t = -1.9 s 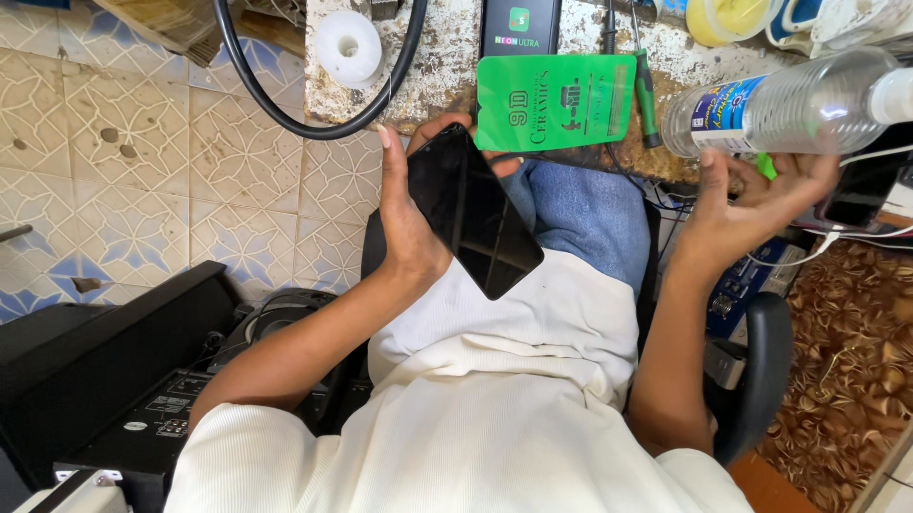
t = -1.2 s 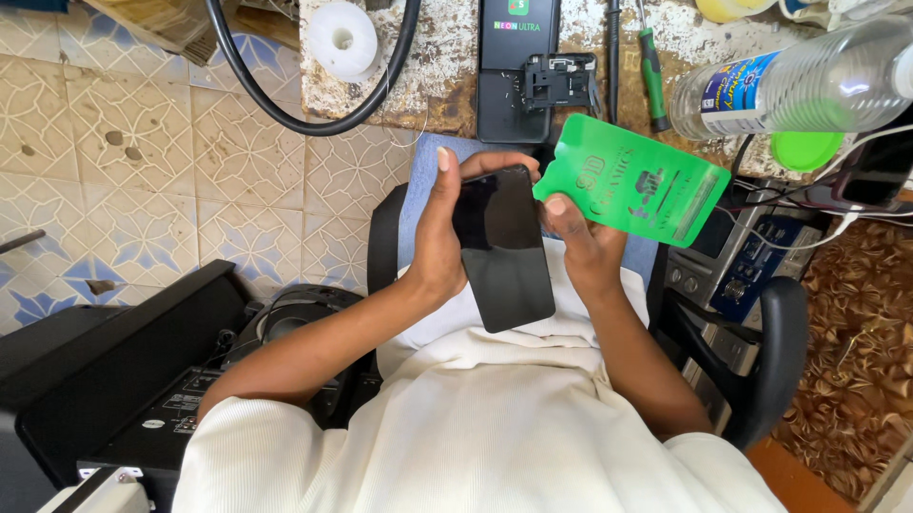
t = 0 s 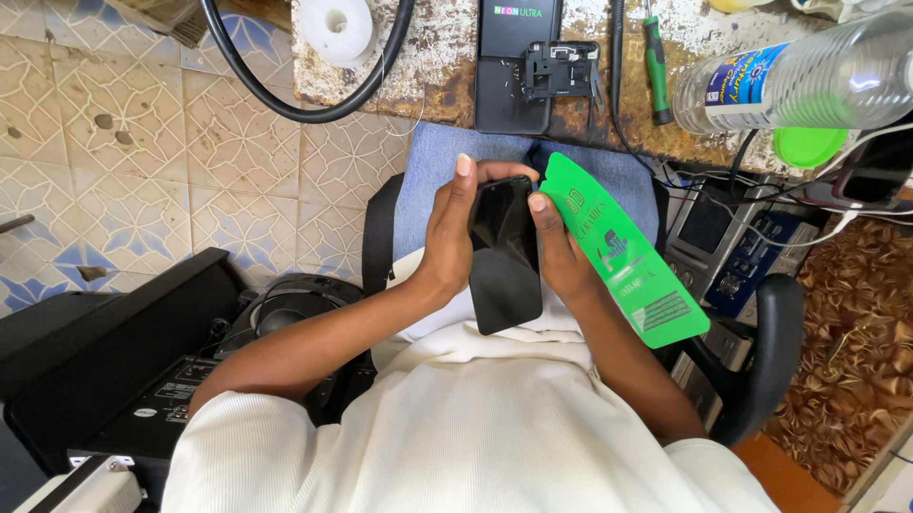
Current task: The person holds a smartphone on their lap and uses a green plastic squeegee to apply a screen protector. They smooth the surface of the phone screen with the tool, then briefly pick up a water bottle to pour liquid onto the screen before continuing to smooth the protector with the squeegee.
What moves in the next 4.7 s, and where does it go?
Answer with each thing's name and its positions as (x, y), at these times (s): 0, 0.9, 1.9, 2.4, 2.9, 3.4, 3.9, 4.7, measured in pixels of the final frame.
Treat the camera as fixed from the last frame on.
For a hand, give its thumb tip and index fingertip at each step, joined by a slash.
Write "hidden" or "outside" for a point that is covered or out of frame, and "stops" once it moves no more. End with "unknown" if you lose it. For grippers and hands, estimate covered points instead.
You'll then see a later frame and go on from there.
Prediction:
black smartphone: (505, 254) (507, 242) (505, 224) (504, 231) (508, 239) (511, 238) (522, 236) (520, 243)
green plastic screen protector card: (622, 252) (646, 238) (633, 241) (615, 263) (620, 253) (621, 255) (636, 250) (625, 252)
left hand: (460, 168)/(532, 182) (475, 168)/(539, 174) (506, 157)/(545, 160) (508, 176)/(544, 175) (507, 183)/(539, 182) (505, 183)/(537, 183) (526, 176)/(554, 171) (531, 171)/(544, 181)
right hand: (542, 212)/(538, 207) (548, 214)/(551, 203) (543, 218)/(545, 215) (537, 228)/(549, 222) (539, 227)/(545, 226) (543, 233)/(548, 234) (545, 233)/(551, 237) (540, 221)/(549, 210)

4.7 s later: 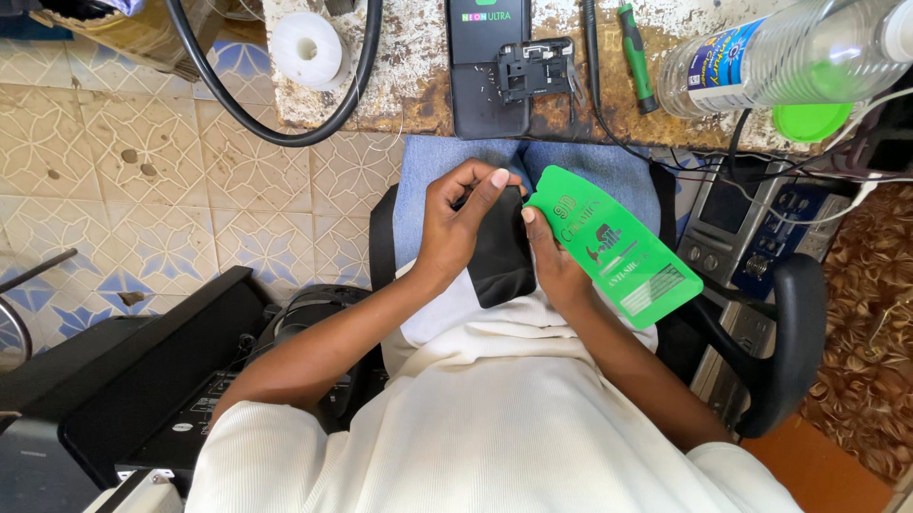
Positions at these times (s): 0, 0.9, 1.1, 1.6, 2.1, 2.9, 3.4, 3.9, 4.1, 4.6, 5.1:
green plastic screen protector card: (613, 247) (611, 245) (607, 244) (599, 252) (599, 244) (615, 235) (571, 252) (584, 273) (608, 263) (587, 268) (609, 241)
left hand: (504, 176)/(520, 183) (500, 176)/(515, 184) (498, 177)/(514, 184) (497, 178)/(513, 185) (499, 176)/(515, 184) (503, 177)/(518, 187) (498, 181)/(485, 176) (488, 174)/(471, 175) (495, 173)/(480, 171) (512, 193)/(500, 191) (490, 191)/(483, 195)
right hand: (528, 222)/(536, 210) (530, 231)/(546, 214) (536, 229)/(541, 214) (530, 230)/(540, 222) (511, 218)/(531, 207) (534, 223)/(546, 265) (502, 214)/(504, 194) (515, 252)/(520, 234) (527, 262)/(529, 247) (537, 229)/(536, 256) (527, 235)/(527, 230)

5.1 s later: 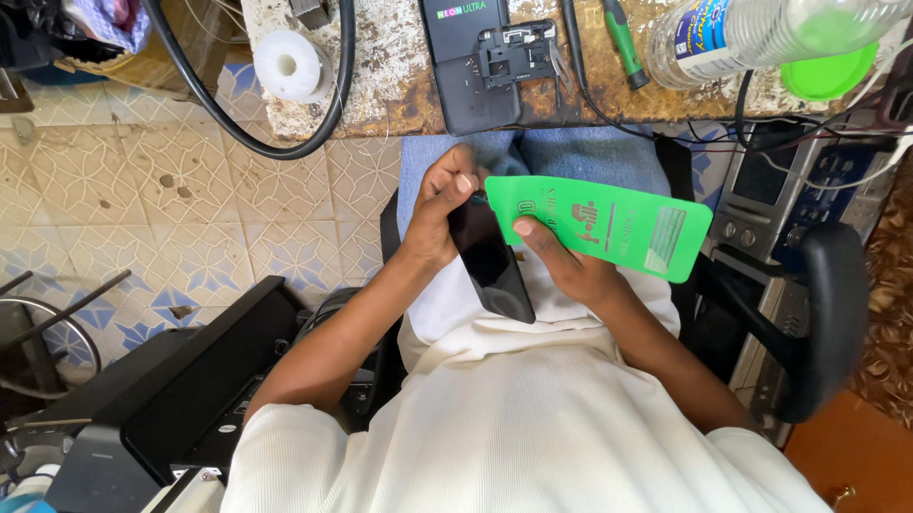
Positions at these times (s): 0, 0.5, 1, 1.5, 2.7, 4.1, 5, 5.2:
black smartphone: (489, 256) (481, 265) (480, 269) (481, 269) (467, 227) (430, 221) (482, 236) (476, 239)
green plastic screen protector card: (598, 225) (591, 235) (589, 244) (590, 245) (576, 260) (559, 343) (588, 294) (611, 258)
left hand: (475, 185)/(471, 189) (461, 189)/(463, 198) (460, 191)/(464, 199) (461, 192)/(465, 199) (456, 169)/(439, 158) (345, 167)/(383, 167) (481, 195)/(491, 208) (453, 189)/(479, 205)
right hand: (513, 226)/(514, 220) (512, 243)/(507, 229) (519, 250)/(507, 248) (519, 249)/(506, 250) (502, 234)/(510, 248) (499, 286)/(509, 293) (516, 243)/(528, 246) (503, 249)/(521, 246)

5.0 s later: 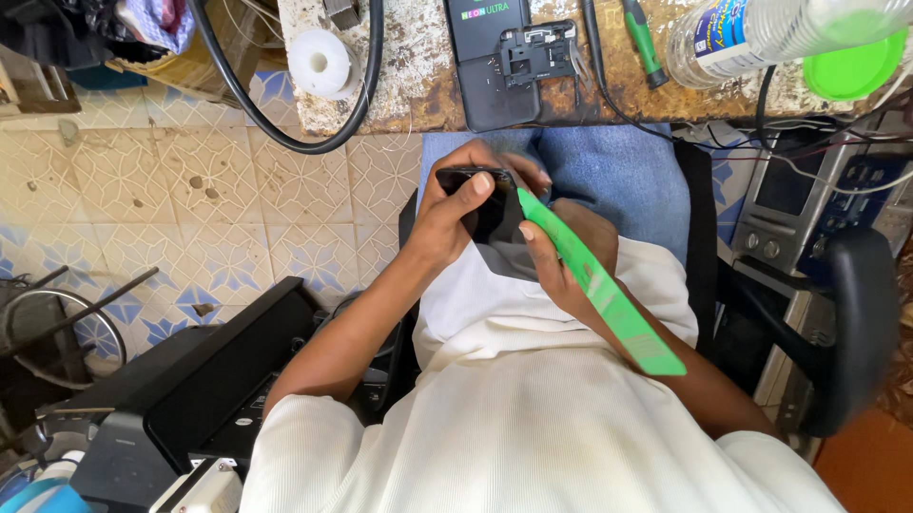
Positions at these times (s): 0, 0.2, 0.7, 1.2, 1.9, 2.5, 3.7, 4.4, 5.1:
black smartphone: (495, 224) (489, 228) (493, 243) (494, 242) (472, 204) (469, 194) (461, 163) (445, 167) (418, 162)
green plastic screen protector card: (599, 285) (623, 248) (618, 254) (617, 246) (589, 265) (616, 222) (615, 209) (612, 235) (594, 236)
left hand: (494, 183)/(505, 198) (468, 178)/(493, 196) (453, 175)/(491, 201) (453, 173)/(491, 200) (424, 152)/(463, 177) (415, 126)/(448, 143) (422, 133)/(508, 149) (403, 156)/(476, 152) (379, 167)/(432, 144)
right hand: (528, 235)/(540, 238) (515, 239)/(534, 237) (516, 248)/(510, 236) (520, 252)/(511, 224) (516, 232)/(542, 265) (532, 217)/(546, 250) (515, 217)/(506, 201) (522, 211)/(518, 213) (509, 211)/(523, 261)

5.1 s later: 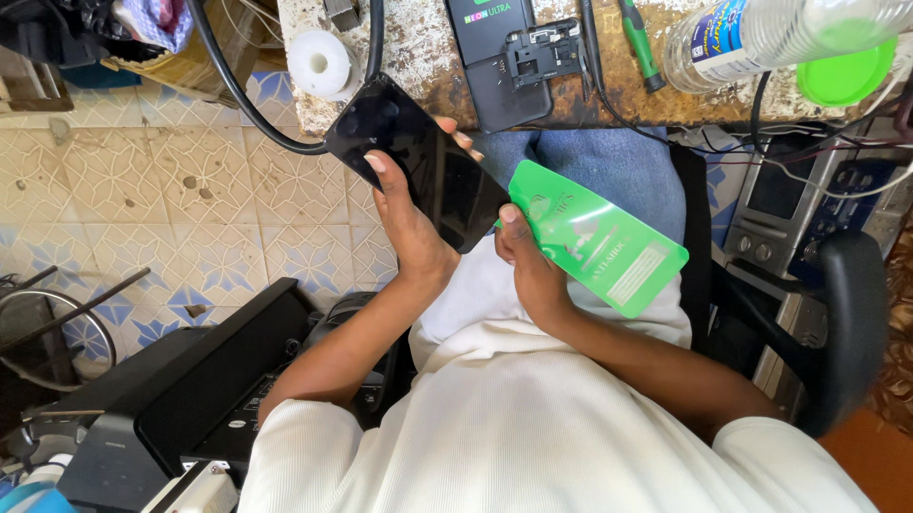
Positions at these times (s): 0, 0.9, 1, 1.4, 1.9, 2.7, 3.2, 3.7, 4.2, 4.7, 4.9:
black smartphone: (421, 162) (416, 154) (447, 160) (527, 206) (528, 245) (581, 207) (544, 249) (541, 249) (537, 244) (522, 246) (524, 249)
green plastic screen protector card: (595, 238) (586, 241) (647, 224) (716, 322) (693, 345) (815, 232) (721, 198) (711, 177) (688, 169) (643, 228) (642, 232)
left hand: (382, 167)/(435, 145) (366, 173)/(412, 118) (316, 161)/(407, 107) (375, 183)/(492, 205) (384, 233)/(482, 249) (524, 219)/(575, 192) (534, 227)/(587, 223) (517, 218)/(580, 217) (503, 197)/(579, 216) (483, 195)/(552, 214) (489, 190)/(515, 214)
right hand: (510, 213)/(523, 262) (490, 226)/(509, 272) (523, 218)/(539, 244) (622, 238)/(643, 245) (638, 264)/(635, 266) (660, 216)/(668, 197) (606, 228)/(619, 231) (600, 219)/(600, 226) (581, 214)/(581, 235) (563, 220)/(560, 232) (562, 219)/(560, 226)

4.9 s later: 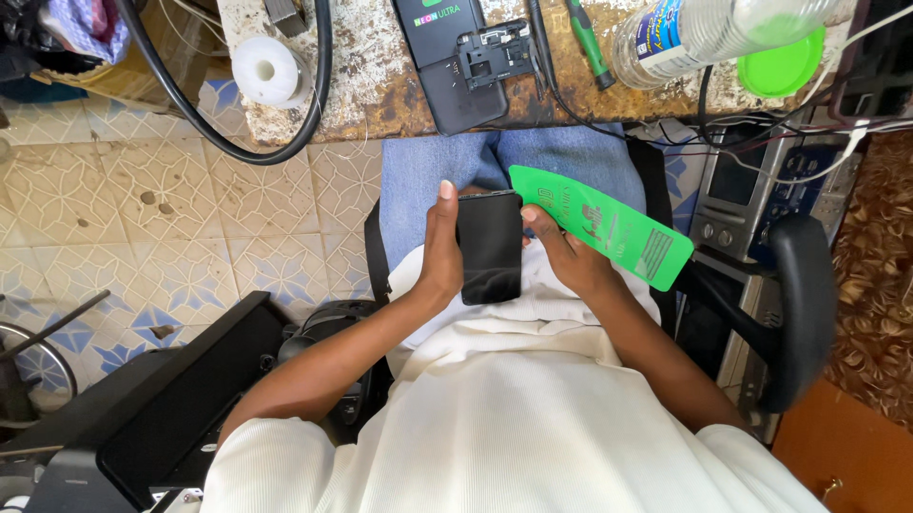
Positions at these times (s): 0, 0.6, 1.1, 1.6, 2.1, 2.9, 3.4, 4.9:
black smartphone: (489, 248) (487, 248) (447, 217) (437, 177) (417, 180) (374, 169) (369, 168) (367, 173)
green plastic screen protector card: (602, 225) (594, 225) (558, 246) (577, 210) (572, 220) (538, 220) (527, 220) (533, 231)
left hand: (450, 191)/(479, 214) (447, 201)/(471, 235) (389, 155)/(440, 193) (378, 160)/(482, 140) (349, 176)/(451, 144) (308, 187)/(390, 124) (313, 187)/(382, 125) (317, 187)/(374, 128)
right hand: (525, 217)/(523, 223) (520, 231)/(513, 213) (505, 257)/(496, 244) (500, 233)/(503, 257) (493, 229)/(508, 269) (461, 236)/(477, 274) (450, 232)/(474, 279) (452, 239)/(471, 279)

